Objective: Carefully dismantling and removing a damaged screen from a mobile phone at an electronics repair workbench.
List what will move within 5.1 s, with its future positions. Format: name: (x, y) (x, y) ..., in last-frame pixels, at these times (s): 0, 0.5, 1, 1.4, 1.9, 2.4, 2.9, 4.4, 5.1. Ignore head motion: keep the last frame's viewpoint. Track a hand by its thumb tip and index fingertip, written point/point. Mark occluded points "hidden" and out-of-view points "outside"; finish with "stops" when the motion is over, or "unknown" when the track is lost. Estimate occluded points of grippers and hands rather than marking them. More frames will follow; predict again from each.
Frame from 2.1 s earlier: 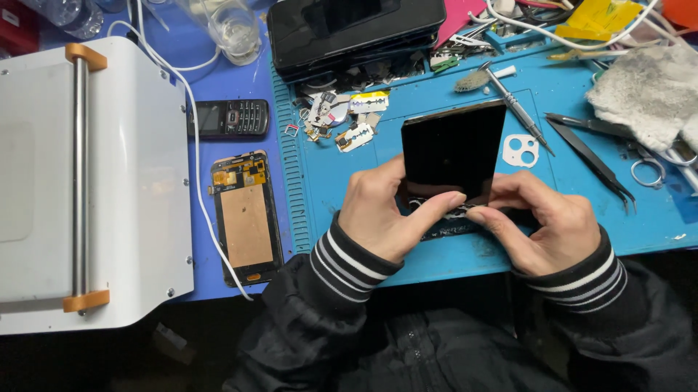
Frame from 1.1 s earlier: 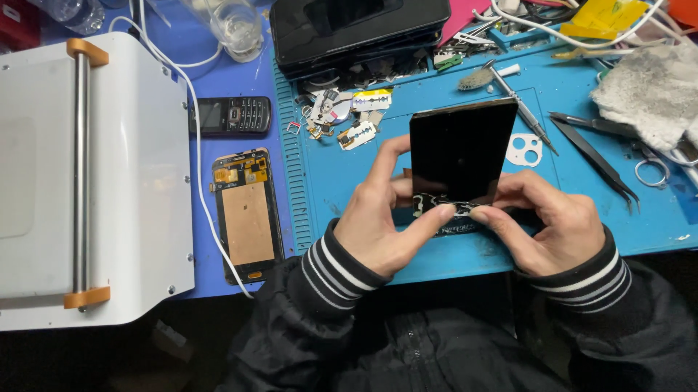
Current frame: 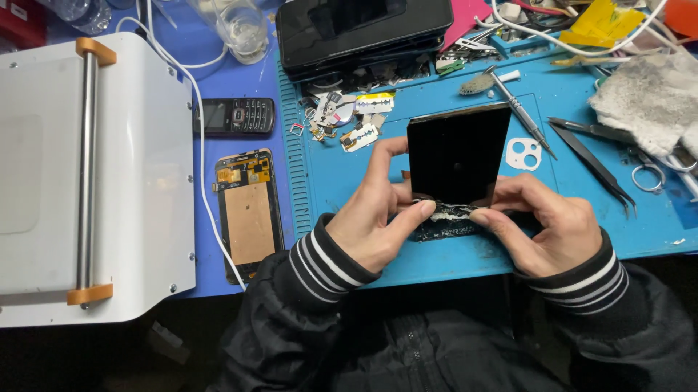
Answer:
left hand: (424, 206)/(418, 149) (427, 205)/(406, 137) (439, 201)/(397, 111) (442, 213)/(392, 115) (418, 211)/(403, 138) (417, 209)/(401, 138) (432, 197)/(396, 119) (421, 205)/(400, 137) (418, 198)/(396, 139)

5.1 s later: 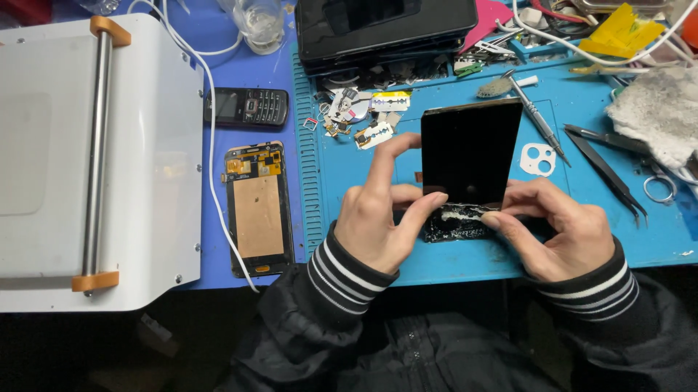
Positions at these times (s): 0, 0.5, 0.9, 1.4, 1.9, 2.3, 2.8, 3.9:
left hand: (433, 198)/(416, 137) (442, 206)/(411, 127) (426, 192)/(412, 134) (434, 183)/(418, 131) (423, 198)/(407, 137) (423, 199)/(407, 143) (423, 180)/(422, 193) (432, 197)/(428, 203)

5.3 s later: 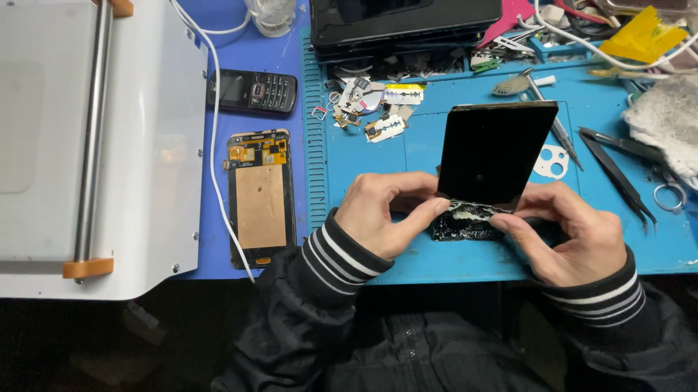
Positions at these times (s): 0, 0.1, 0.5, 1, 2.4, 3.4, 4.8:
left hand: (442, 205)/(441, 206) (440, 210)/(447, 200) (445, 196)/(441, 198) (445, 184)/(447, 190) (438, 191)/(443, 190) (436, 202)/(441, 195) (427, 212)/(436, 205)
right hand: (499, 225)/(511, 200) (500, 225)/(514, 204) (499, 224)/(512, 199) (500, 224)/(513, 201) (498, 225)/(512, 202) (513, 199)/(527, 159) (449, 210)/(495, 143)

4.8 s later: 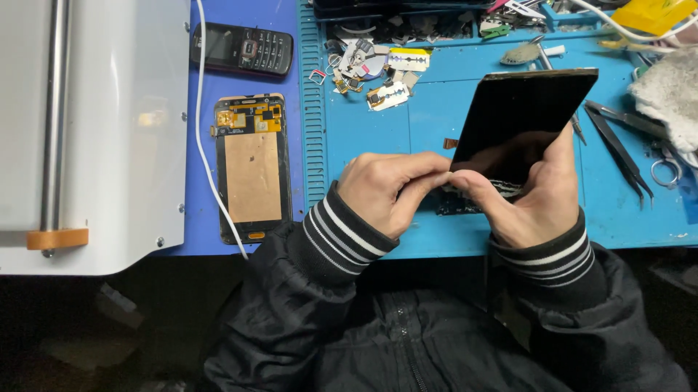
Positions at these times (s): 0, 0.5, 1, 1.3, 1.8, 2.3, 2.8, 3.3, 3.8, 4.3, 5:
left hand: (437, 180)/(446, 172) (439, 178)/(443, 178) (438, 175)/(441, 178) (439, 175)/(440, 178) (438, 174)/(439, 179) (440, 173)/(439, 177) (441, 173)/(441, 177) (440, 171)/(439, 175) (438, 171)/(437, 175) (438, 169)/(440, 174) (456, 179)/(443, 180)
right hand: (457, 179)/(512, 106) (462, 182)/(508, 113) (468, 197)/(514, 112) (468, 200)/(512, 113) (459, 184)/(508, 109) (465, 184)/(501, 119) (470, 189)/(500, 132) (475, 202)/(498, 139) (470, 207)/(495, 138) (477, 199)/(499, 129) (477, 197)/(498, 131)

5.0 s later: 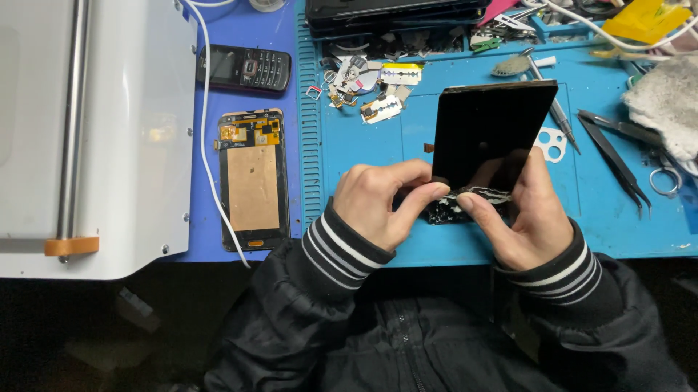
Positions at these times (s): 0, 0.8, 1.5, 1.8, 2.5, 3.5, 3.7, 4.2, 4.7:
black phone screen with cracked end: (485, 150) (489, 149) (487, 151) (489, 148) (482, 150) (495, 145) (500, 146) (500, 145) (493, 146)
left hand: (440, 189)/(430, 189) (440, 188)/(431, 186) (445, 188)/(429, 193) (417, 185)/(432, 158) (429, 190)/(432, 192) (413, 183)/(432, 163) (445, 176)/(440, 174) (420, 172)/(412, 167) (445, 182)/(440, 172)
right hand: (465, 206)/(483, 142) (467, 206)/(485, 145) (468, 205)/(485, 155) (469, 205)/(485, 142) (467, 207)/(483, 159) (477, 199)/(488, 139) (481, 200)/(497, 125) (487, 197)/(496, 128) (482, 196)/(489, 136)

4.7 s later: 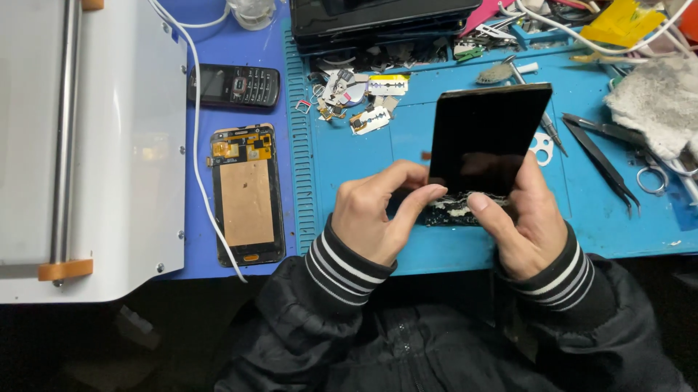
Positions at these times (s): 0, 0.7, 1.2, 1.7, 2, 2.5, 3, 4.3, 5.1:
right hand: (474, 203)/(477, 145) (468, 211)/(478, 142) (464, 206)/(477, 150) (459, 194)/(500, 141) (467, 216)/(485, 158) (468, 213)/(480, 147) (471, 211)/(483, 146) (481, 212)/(496, 163) (476, 199)/(505, 136)

